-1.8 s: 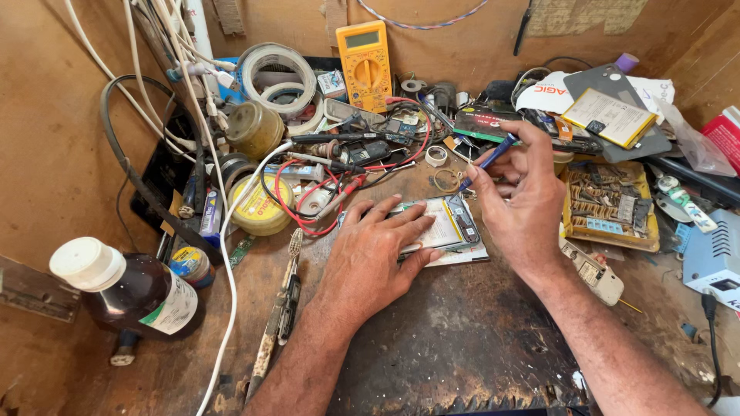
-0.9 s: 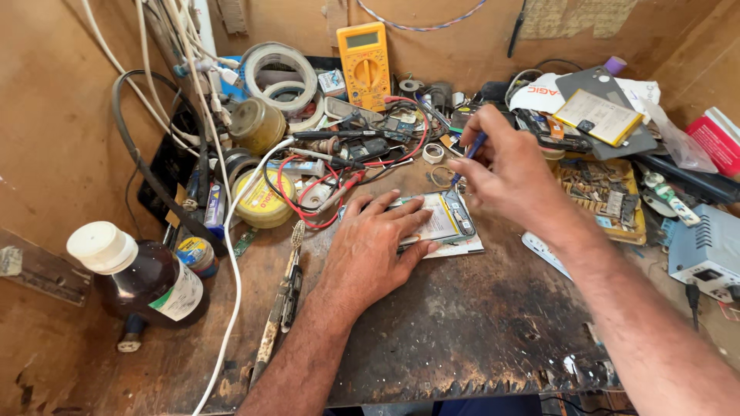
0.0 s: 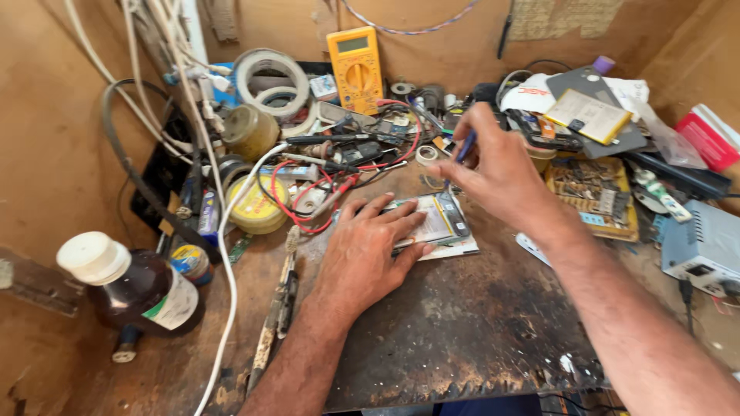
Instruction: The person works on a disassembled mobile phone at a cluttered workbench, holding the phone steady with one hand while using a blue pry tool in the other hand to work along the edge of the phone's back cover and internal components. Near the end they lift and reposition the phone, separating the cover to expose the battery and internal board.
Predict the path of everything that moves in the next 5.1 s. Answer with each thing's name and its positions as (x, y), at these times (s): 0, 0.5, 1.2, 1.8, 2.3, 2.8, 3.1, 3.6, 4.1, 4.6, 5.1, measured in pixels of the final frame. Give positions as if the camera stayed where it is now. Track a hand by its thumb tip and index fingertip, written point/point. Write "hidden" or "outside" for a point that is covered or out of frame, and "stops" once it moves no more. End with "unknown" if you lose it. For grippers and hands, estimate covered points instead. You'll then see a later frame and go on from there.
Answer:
blue precision screwdriver: (461, 153) (463, 151) (461, 156) (458, 153) (507, 146) (504, 183) (499, 187) (493, 187) (477, 209) (485, 211) (505, 211)
left hand: (428, 253)/(422, 216) (427, 252)/(421, 216) (426, 251)/(420, 215) (424, 250)/(420, 215) (431, 257)/(404, 187) (422, 258)/(401, 203) (423, 260)/(400, 203) (427, 254)/(401, 201) (426, 250)/(397, 196) stops
right hand: (433, 167)/(465, 139) (440, 161)/(467, 141) (438, 164)/(462, 134) (434, 161)/(461, 135) (497, 139)/(509, 111) (490, 193)/(498, 187) (483, 200)/(496, 185) (482, 196)/(493, 186) (464, 220)/(472, 208) (474, 220)/(482, 210) (489, 221)/(497, 212)

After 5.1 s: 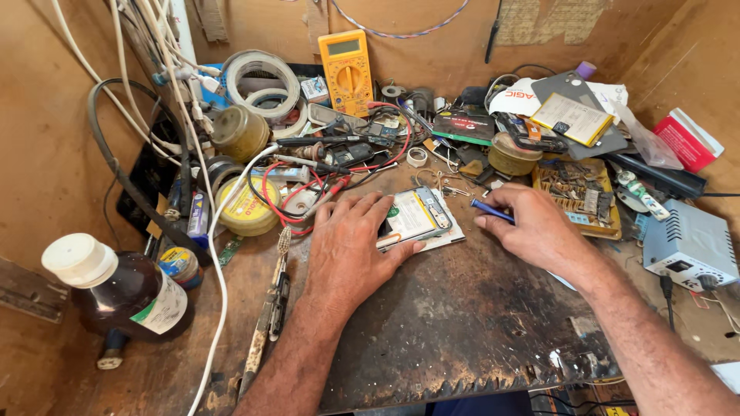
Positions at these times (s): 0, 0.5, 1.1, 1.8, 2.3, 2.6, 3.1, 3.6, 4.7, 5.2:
blue precision screwdriver: (494, 211) (485, 220) (465, 192) (446, 195) stops
right hand: (478, 222)/(486, 213) (466, 233)/(470, 218) (450, 199)/(459, 199) (435, 202)/(445, 198) (437, 199)/(440, 195) (438, 199)/(445, 199) stops

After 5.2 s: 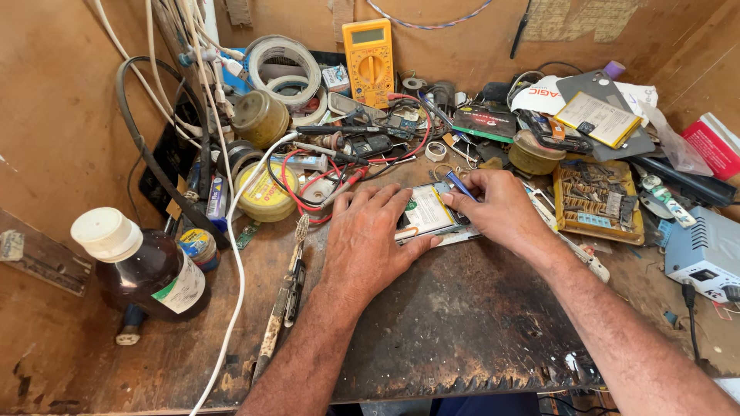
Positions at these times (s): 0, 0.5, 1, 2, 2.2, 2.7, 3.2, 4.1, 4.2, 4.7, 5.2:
blue precision screwdriver: (462, 187) (463, 186) (462, 187) (463, 192) (463, 192) (461, 192) (463, 183) (500, 139) (505, 134) (498, 155) (501, 171)
right hand: (447, 197)/(459, 198) (448, 195)/(453, 204) (446, 197)/(455, 201) (449, 197)/(457, 195) (451, 196)/(458, 194) (449, 198)/(458, 194) (451, 194)/(457, 201) (489, 150)/(481, 150) (491, 151)/(492, 152) (492, 150)/(498, 146) (492, 167)/(513, 139)

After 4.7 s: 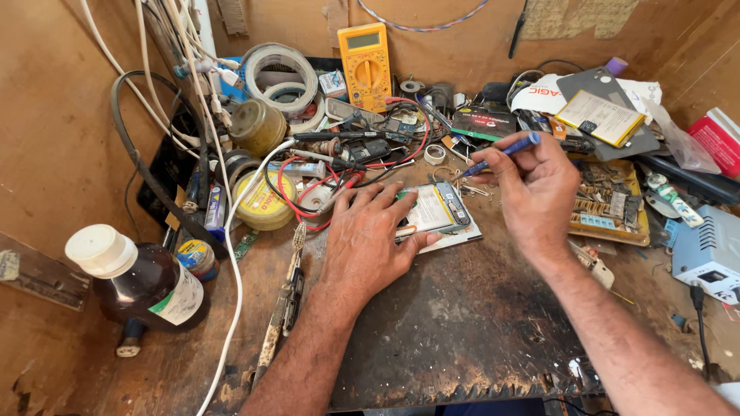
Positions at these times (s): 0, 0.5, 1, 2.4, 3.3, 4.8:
blue precision screwdriver: (498, 156) (502, 172) (498, 176) (483, 174) (475, 160) (467, 156)
right hand: (492, 151)/(498, 146) (492, 168)/(513, 140) (491, 173)/(510, 144) (476, 173)/(487, 153) (459, 161)/(480, 150) (440, 167)/(467, 144)

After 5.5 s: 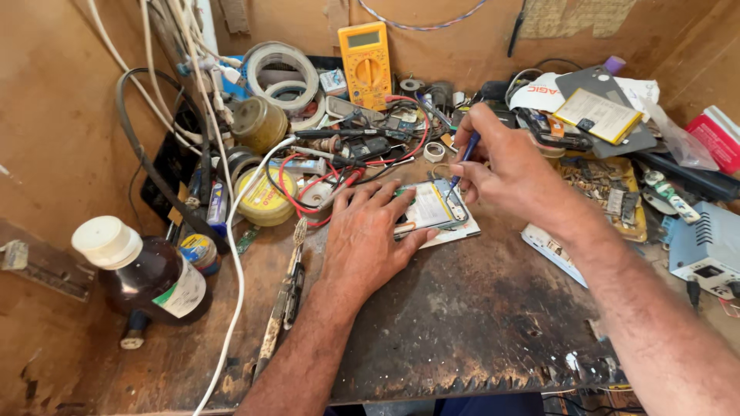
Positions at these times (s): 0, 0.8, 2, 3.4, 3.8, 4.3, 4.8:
blue precision screwdriver: (465, 157) (463, 156) (524, 147) (503, 179) (496, 185) (518, 197) (506, 196)
right hand: (453, 166)/(462, 146) (447, 168)/(463, 150) (509, 155)/(515, 153) (492, 190)/(500, 183) (493, 195)/(502, 194) (499, 208)/(506, 194) (483, 211)/(501, 202)

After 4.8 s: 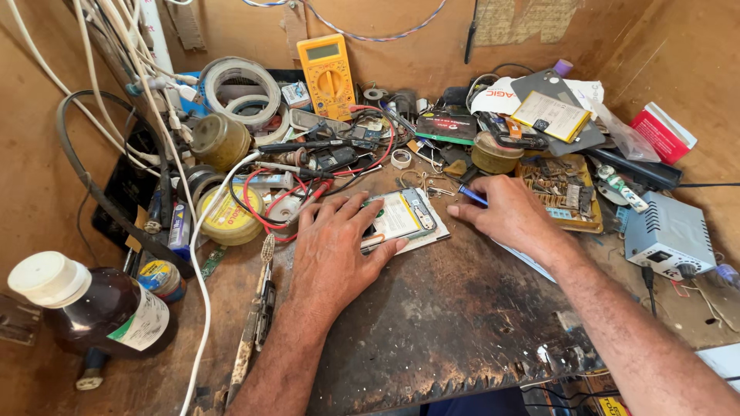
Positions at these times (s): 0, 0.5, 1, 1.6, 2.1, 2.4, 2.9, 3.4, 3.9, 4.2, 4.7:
blue precision screwdriver: (475, 196) (471, 199) (447, 181) (431, 183) (435, 178) (435, 179) (436, 175) (436, 177) (459, 131) (452, 154) (451, 159)
right hand: (454, 213)/(471, 203) (457, 213)/(475, 207) (435, 188)/(442, 189) (418, 187)/(425, 185) (416, 183)/(426, 184) (415, 187)/(428, 187) (421, 182)/(425, 189) (416, 189)/(429, 194) (443, 145)/(455, 143) (447, 151)/(462, 129) (448, 157)/(458, 131)

